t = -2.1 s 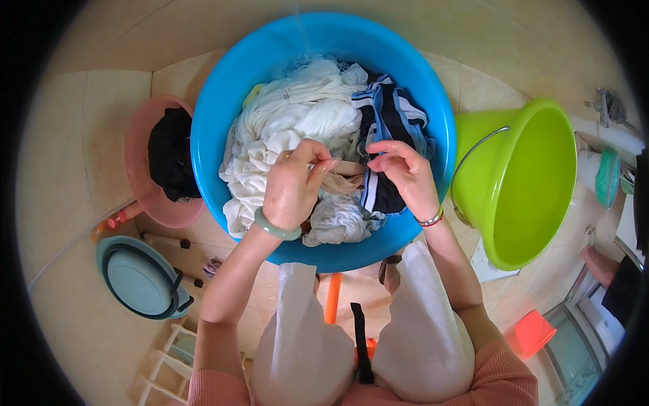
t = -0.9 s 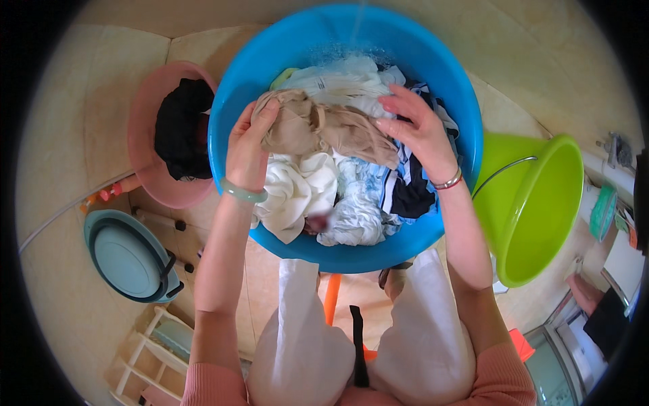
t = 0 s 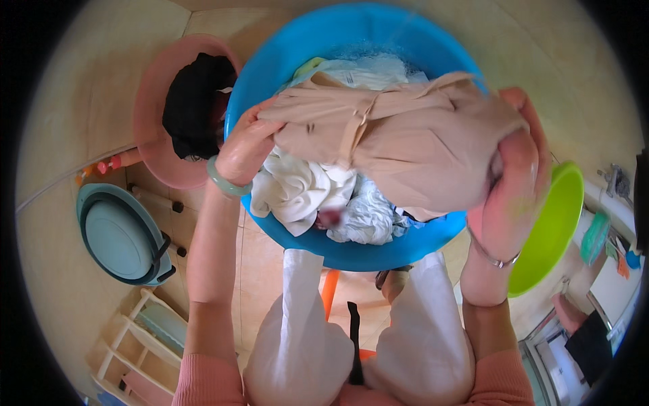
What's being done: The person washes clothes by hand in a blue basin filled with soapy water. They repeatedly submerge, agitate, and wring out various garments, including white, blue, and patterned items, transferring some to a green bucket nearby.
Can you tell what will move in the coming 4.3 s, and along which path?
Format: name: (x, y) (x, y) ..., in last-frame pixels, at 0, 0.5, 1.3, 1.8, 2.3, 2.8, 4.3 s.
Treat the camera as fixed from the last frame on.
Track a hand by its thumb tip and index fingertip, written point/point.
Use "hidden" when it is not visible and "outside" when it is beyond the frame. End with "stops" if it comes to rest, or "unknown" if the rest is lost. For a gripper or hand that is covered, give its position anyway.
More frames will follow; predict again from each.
beige bra: (396, 137) (353, 77) (349, 77) (356, 80) (357, 73) (367, 81) (363, 79)
left hand: (282, 119)/(298, 99) (296, 88)/(315, 68) (324, 70)/(314, 59) (329, 75)/(324, 74) (345, 87)/(358, 71) (346, 75)/(375, 74) (352, 78)/(370, 70)
right hand: (479, 102)/(469, 94) (429, 87)/(413, 74) (379, 61)/(395, 54) (373, 66)/(388, 67) (335, 109)/(338, 93) (355, 92)/(364, 103) (364, 65)/(374, 71)

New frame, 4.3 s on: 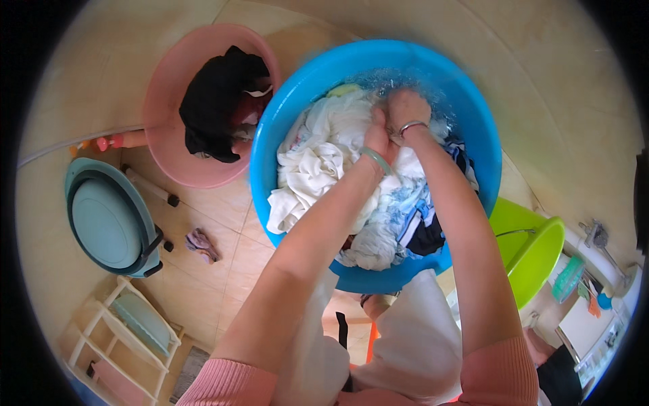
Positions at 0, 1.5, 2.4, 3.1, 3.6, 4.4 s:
beige bra: (385, 110) (378, 97) (418, 147) (435, 176) (427, 179) (404, 170)
left hand: (376, 107)/(394, 102) (370, 112)/(363, 97) (410, 135)/(426, 143) (445, 193)/(444, 206) (432, 197)/(417, 188) (407, 161)/(417, 169)
right hand: (390, 96)/(397, 103) (389, 110)/(392, 104) (446, 148)/(441, 121) (443, 155)/(436, 127) (433, 151)/(430, 159) (429, 161)/(421, 144)

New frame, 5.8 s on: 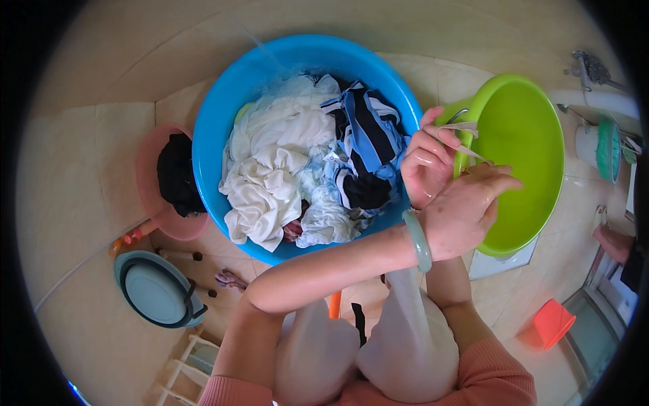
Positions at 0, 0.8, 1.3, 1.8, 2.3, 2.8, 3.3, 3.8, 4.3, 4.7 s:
blue, black and white shirt: (365, 137) (364, 136) (347, 149) (287, 139) (268, 141) (282, 139) (266, 107) (289, 97) (253, 131) (281, 94)
left hand: (488, 206)/(518, 182) (484, 226)/(506, 215) (333, 141)/(334, 107) (223, 153)/(218, 148) (194, 182)/(195, 180) (277, 159)/(263, 133) (236, 132)/(239, 93) (283, 111)/(281, 98) (290, 105)/(292, 97) (272, 121)/(268, 110)
right hand: (460, 135)/(449, 119) (369, 155)/(381, 130) (386, 146)/(366, 108) (356, 178)/(374, 162) (337, 123)/(349, 91) (342, 175)/(344, 145) (304, 110)/(287, 83) (299, 98)/(302, 89) (313, 84)/(318, 84) (319, 80)/(318, 77)

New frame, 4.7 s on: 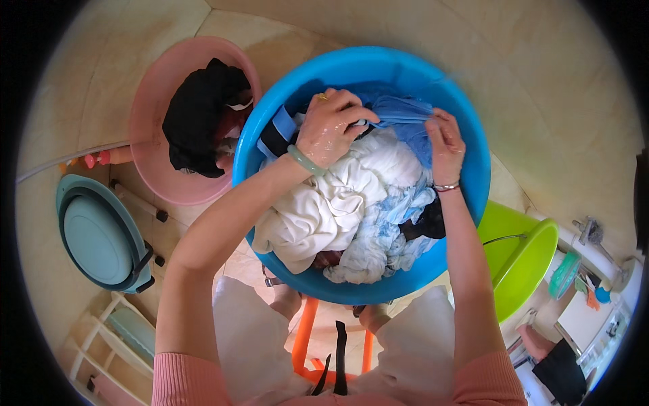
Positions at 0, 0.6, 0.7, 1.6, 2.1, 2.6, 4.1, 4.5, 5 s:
blue, black and white shirt: (390, 114) (365, 120) (366, 119) (389, 112) (363, 128) (361, 130) (369, 114) (317, 106) (400, 121)
left hand: (363, 132)/(370, 121) (357, 128)/(364, 111) (359, 124)/(363, 107) (387, 109)/(398, 89) (339, 129)/(343, 104) (359, 111)/(357, 102) (371, 140)/(379, 115) (371, 115)/(383, 100) (371, 113)/(377, 111)
right hand: (424, 125)/(425, 121) (375, 137)/(380, 113) (376, 127)/(382, 107) (427, 125)/(432, 117) (393, 144)/(399, 116) (365, 119)/(375, 104) (383, 128)/(397, 104) (388, 115)/(400, 97) (451, 137)/(473, 138)

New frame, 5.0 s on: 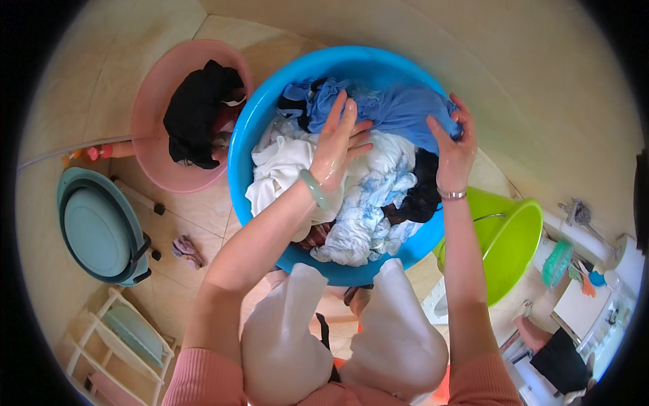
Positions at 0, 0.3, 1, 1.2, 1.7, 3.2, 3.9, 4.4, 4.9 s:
blue, black and white shirt: (377, 110) (350, 125) (344, 113) (339, 112) (343, 113) (352, 118) (366, 122) (367, 103) (383, 132)
left hand: (351, 103)/(358, 103) (362, 108)/(379, 113) (374, 139)/(371, 143) (357, 133)/(367, 134) (360, 132)/(376, 135) (360, 105)/(380, 109) (426, 181)/(420, 171) (344, 120)/(349, 98) (334, 102)/(343, 87)
right hand: (424, 122)/(445, 121) (349, 201)/(359, 184) (366, 153)/(375, 154) (361, 133)/(368, 132) (344, 168)/(354, 165) (311, 192)/(319, 179) (411, 134)/(415, 131) (378, 127)/(380, 105) (355, 108)/(371, 92)

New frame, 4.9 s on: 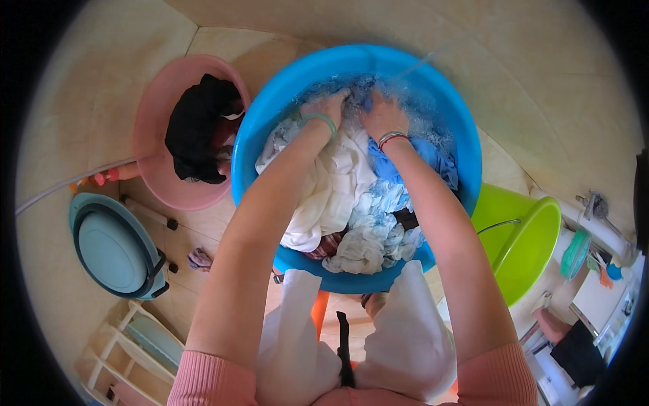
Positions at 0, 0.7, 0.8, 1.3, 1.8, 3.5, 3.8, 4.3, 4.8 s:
blue, black and white shirt: (390, 132) (378, 148) (383, 158) (372, 153) (373, 120) (371, 115) (365, 134) (363, 172) (457, 204)
left hand: (336, 105)/(345, 88) (346, 110)/(355, 92) (358, 131)/(364, 102) (355, 118)/(360, 120) (330, 132)/(318, 101) (351, 129)/(357, 101) (347, 164)/(349, 132) (337, 221)/(343, 190) (344, 232)/(348, 220)
right hand: (358, 110)/(374, 92) (337, 224)/(324, 209) (320, 225)/(309, 199) (374, 130)/(377, 130) (389, 133)/(408, 91) (385, 124)/(394, 107) (382, 169)/(383, 159) (356, 220)/(375, 214) (482, 215)/(481, 201)

